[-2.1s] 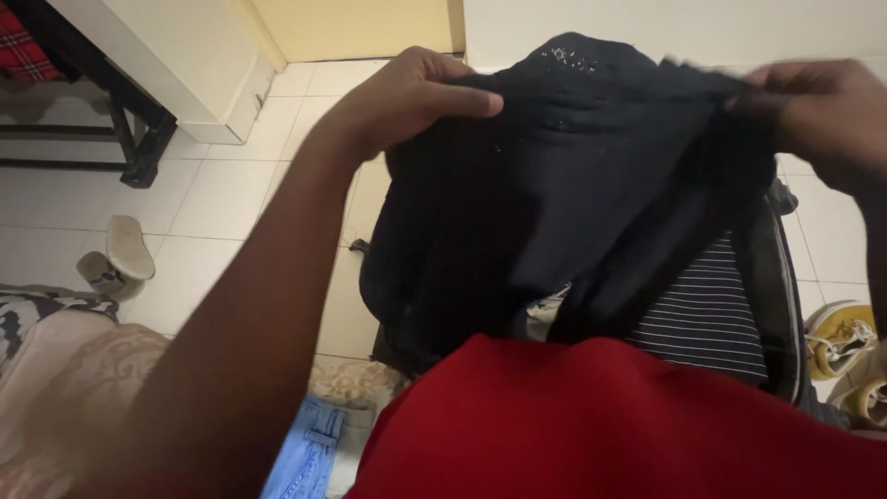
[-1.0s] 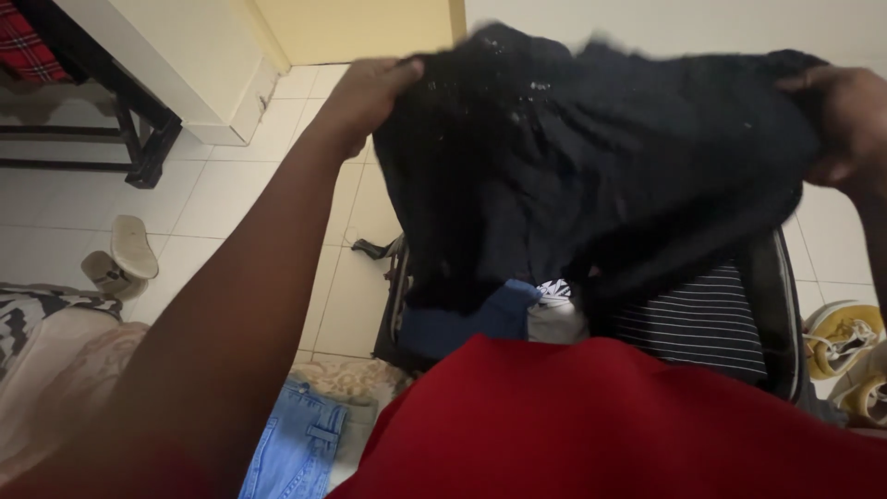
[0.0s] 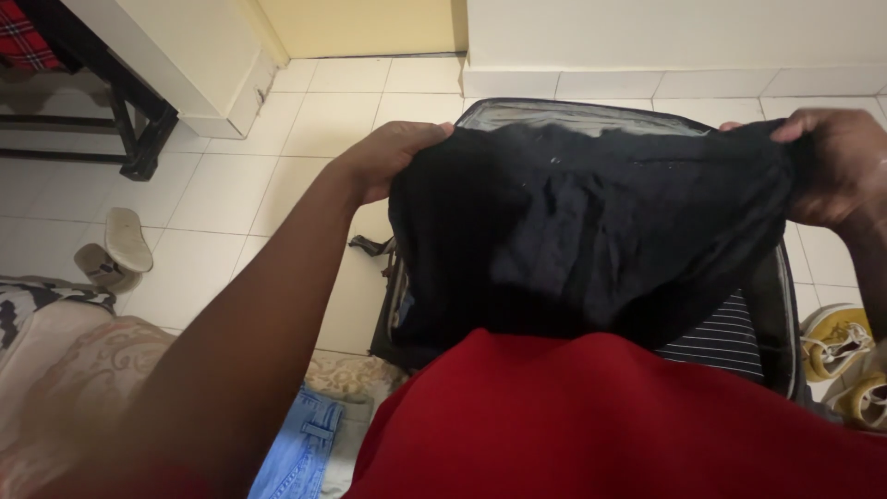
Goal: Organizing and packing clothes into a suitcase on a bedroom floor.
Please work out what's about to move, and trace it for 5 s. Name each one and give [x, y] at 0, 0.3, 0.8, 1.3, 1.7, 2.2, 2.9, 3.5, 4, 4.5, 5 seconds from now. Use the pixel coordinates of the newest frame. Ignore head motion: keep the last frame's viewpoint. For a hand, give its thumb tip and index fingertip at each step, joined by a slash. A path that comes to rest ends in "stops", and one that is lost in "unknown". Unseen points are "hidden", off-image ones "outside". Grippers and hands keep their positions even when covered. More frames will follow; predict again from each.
black blouse: [582, 229] [576, 237] [578, 229] [572, 221] [574, 209] [572, 210] [589, 182] [612, 176] [625, 173] [581, 199] [549, 247]
left hand: [449, 127]/[465, 144] [458, 140]/[461, 148] [491, 131]/[497, 140] [497, 111]/[517, 123] [558, 93]/[601, 84] [623, 102]/[634, 88] [606, 80]/[598, 84] [555, 144]/[560, 106] [554, 244]/[546, 226] [512, 197]/[504, 203] [466, 198]/[477, 216]
right hand: [780, 128]/[737, 138] [705, 174]/[715, 181] [728, 134]/[691, 136] [673, 127]/[654, 128] [676, 99]/[645, 85] [610, 116]/[584, 133] [630, 114]/[623, 96] [692, 66]/[668, 75] [684, 68]/[669, 63] [651, 127]/[643, 129] [627, 247]/[641, 241]

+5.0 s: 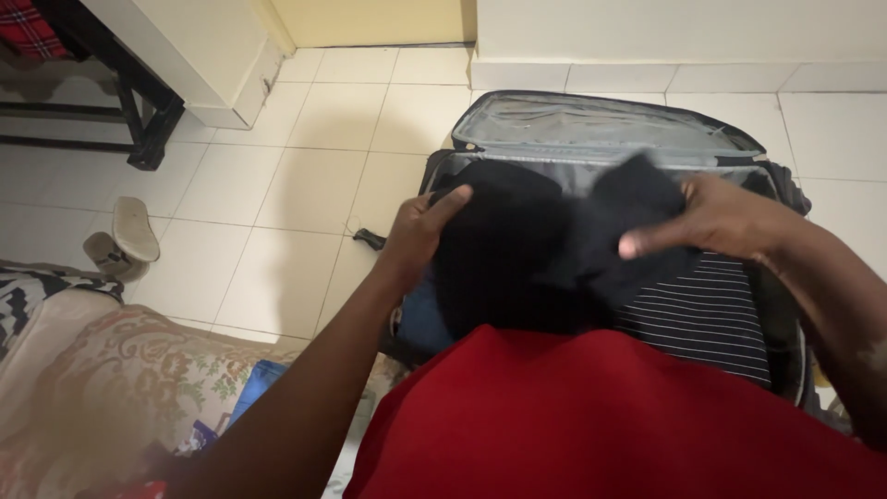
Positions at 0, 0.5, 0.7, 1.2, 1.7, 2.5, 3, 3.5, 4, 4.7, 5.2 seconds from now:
black blouse: [554, 247] [592, 200] [606, 185] [655, 175] [637, 174] [583, 209] [568, 210] [568, 227] [593, 187] [580, 189] [616, 200]
left hand: [470, 197]/[481, 214] [467, 154]/[487, 191] [477, 153]/[461, 211] [508, 213]/[472, 247] [544, 229]/[546, 194] [541, 170]/[549, 176] [536, 157]/[539, 170] [535, 211]/[539, 166] [446, 151]/[464, 158] [380, 110]/[401, 114] [534, 155]/[570, 170]
right hand: [634, 249]/[649, 242] [691, 131]/[688, 139] [724, 90]/[729, 115] [757, 46]/[746, 38] [713, 101]/[693, 151] [659, 126]/[651, 123] [654, 117]/[653, 120] [643, 159]/[646, 180] [738, 72]/[740, 105] [732, 49]/[669, 60] [693, 53]/[632, 80]

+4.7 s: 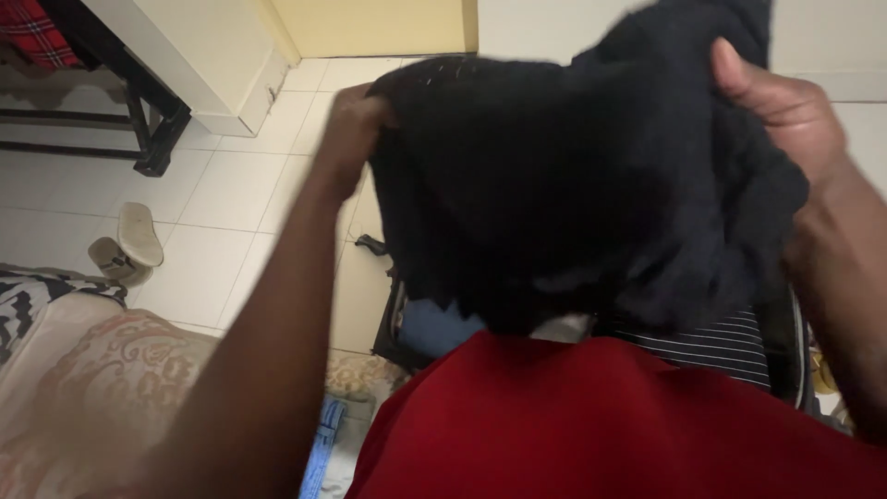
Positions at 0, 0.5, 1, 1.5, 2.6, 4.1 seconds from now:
black blouse: [582, 187] [617, 197] [582, 196] [617, 121] [610, 223] [655, 231]
left hand: [387, 111]/[407, 115] [537, 153]/[572, 169] [525, 142]/[565, 164] [610, 80]/[631, 93] [529, 183]/[479, 189] [636, 191]/[613, 188]
right hand: [727, 49]/[668, 61] [690, 54]/[632, 80] [675, 97]/[678, 70] [621, 173]/[559, 203] [627, 257]/[595, 271] [737, 133]/[698, 171]

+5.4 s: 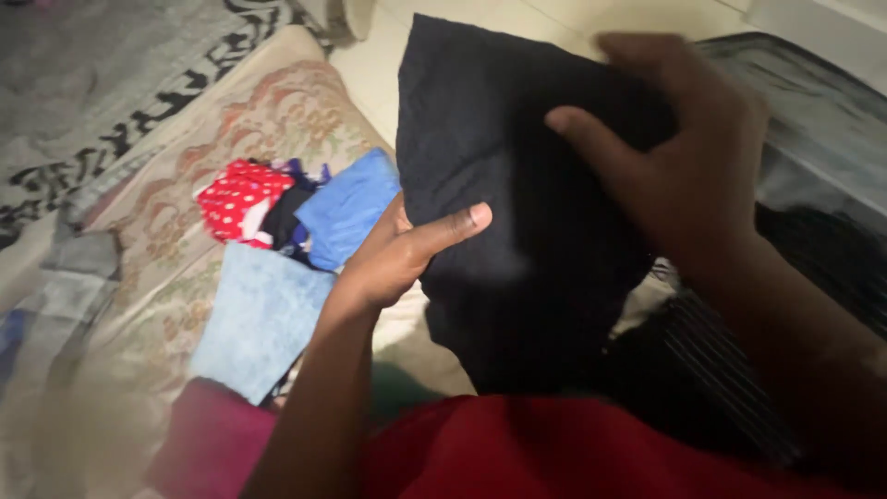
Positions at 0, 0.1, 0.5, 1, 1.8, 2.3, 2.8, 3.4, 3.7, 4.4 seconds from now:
black blouse: [527, 208] [499, 212] [420, 242] [364, 286] [317, 377] [348, 325] [357, 331] [363, 326] [371, 288] hidden
folded magenta garment: [208, 444] [208, 444] [208, 444] [208, 444] [208, 444] [239, 430] [244, 423] [235, 427] [205, 442] [291, 365]
left hand: [481, 214]/[471, 157] [421, 188]/[428, 144] [227, 227]/[272, 223] [155, 322]/[192, 307] [118, 467]/[161, 446] [203, 447]/[205, 456] [193, 437]/[185, 448] [206, 434]/[205, 439] [149, 441]/[175, 427] [177, 357]/[211, 339]
right hand: [567, 127]/[609, 63] [520, 119]/[585, 28] [348, 171]/[365, 182] [195, 256]/[229, 244] [175, 447]/[190, 393] [184, 408]/[197, 379] [199, 399]/[215, 369] [209, 378]/[227, 372] [205, 367]/[218, 351] [296, 323]/[314, 300]

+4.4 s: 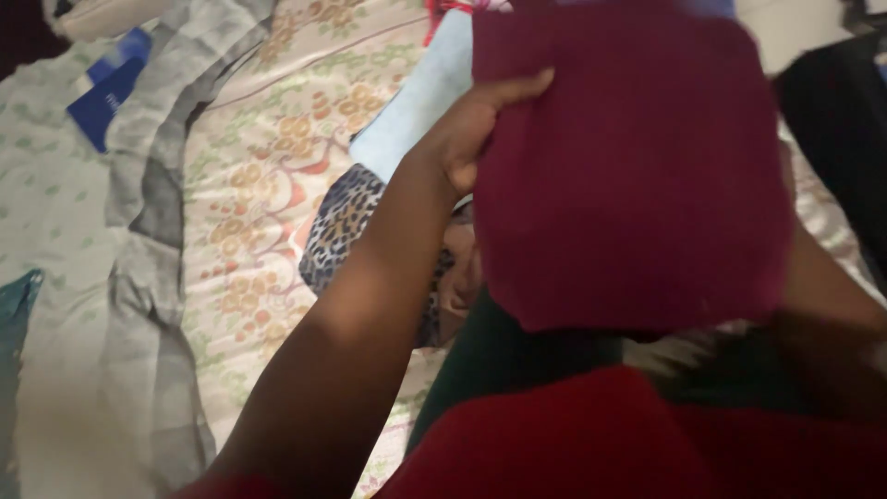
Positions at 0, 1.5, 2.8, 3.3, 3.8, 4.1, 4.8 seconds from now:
folded magenta garment: [631, 173] [680, 157] stops
folded pale acid-wash denim: [423, 104] [423, 104] [487, 110] [533, 150] [474, 112] [439, 97] [449, 95]
leopard-print and peach clothes bundle: [346, 229] [346, 229] [346, 229] [346, 229] [346, 229] [346, 229] [392, 236]
left hand: [545, 69]/[574, 72] [555, 177]/[551, 183] [394, 157]/[377, 175] [487, 156]/[475, 166] [419, 138]/[425, 149] [414, 121]/[401, 138] [364, 247]/[372, 254]
right hand: [802, 71]/[759, 70] [762, 216]/[754, 218] [502, 131]/[503, 152] [562, 132]/[567, 145] [533, 118]/[541, 105] [505, 126]/[511, 119] [454, 241]/[464, 230]

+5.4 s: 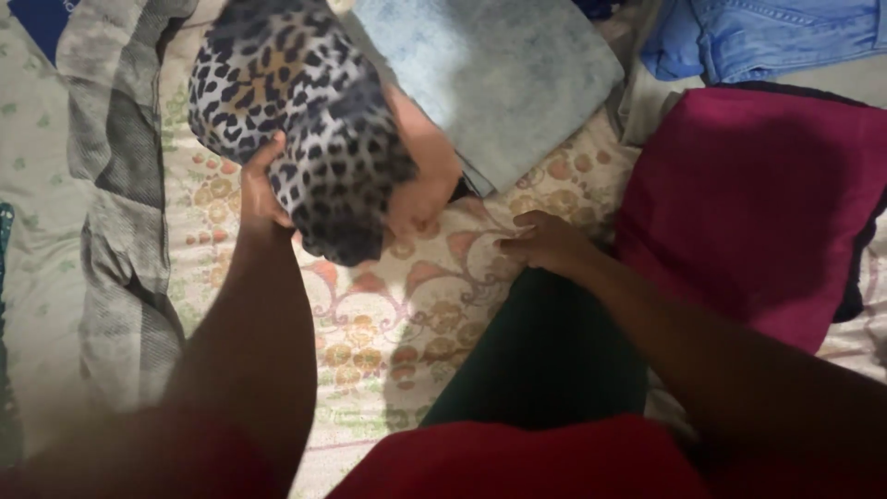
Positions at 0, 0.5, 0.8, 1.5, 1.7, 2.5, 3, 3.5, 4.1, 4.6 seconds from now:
black blouse: [852, 270] [852, 270] outside outside outside [841, 80] [786, 157] [764, 140] stops
folded magenta garment: [748, 208] [748, 208] [783, 227] [810, 175] [794, 172] [729, 177] [678, 146] stops
leopard-print and peach clothes bundle: [316, 132] [357, 160] [357, 160] [357, 160] [357, 160] [357, 160] [357, 160] [357, 160] [357, 160] hidden
folded bright blue jeans: [762, 35] [762, 35] [762, 35] [762, 35] [762, 35] outside outside stops
left hand: [281, 134]/[302, 123] [538, 183]/[505, 152] [673, 202]/[632, 178] [689, 187]/[661, 182] [695, 153]/[675, 166] [679, 154]/[663, 167] [668, 95]/[634, 91] [692, 246]/[692, 185] [880, 261]/outside outside
right hand: [499, 246]/[517, 225] [752, 181]/[775, 182] [788, 211]/[854, 227] [767, 157]/[797, 158] outside/[846, 105] outside/[858, 13] [876, 55]/outside [736, 237]/[731, 168] outside outside

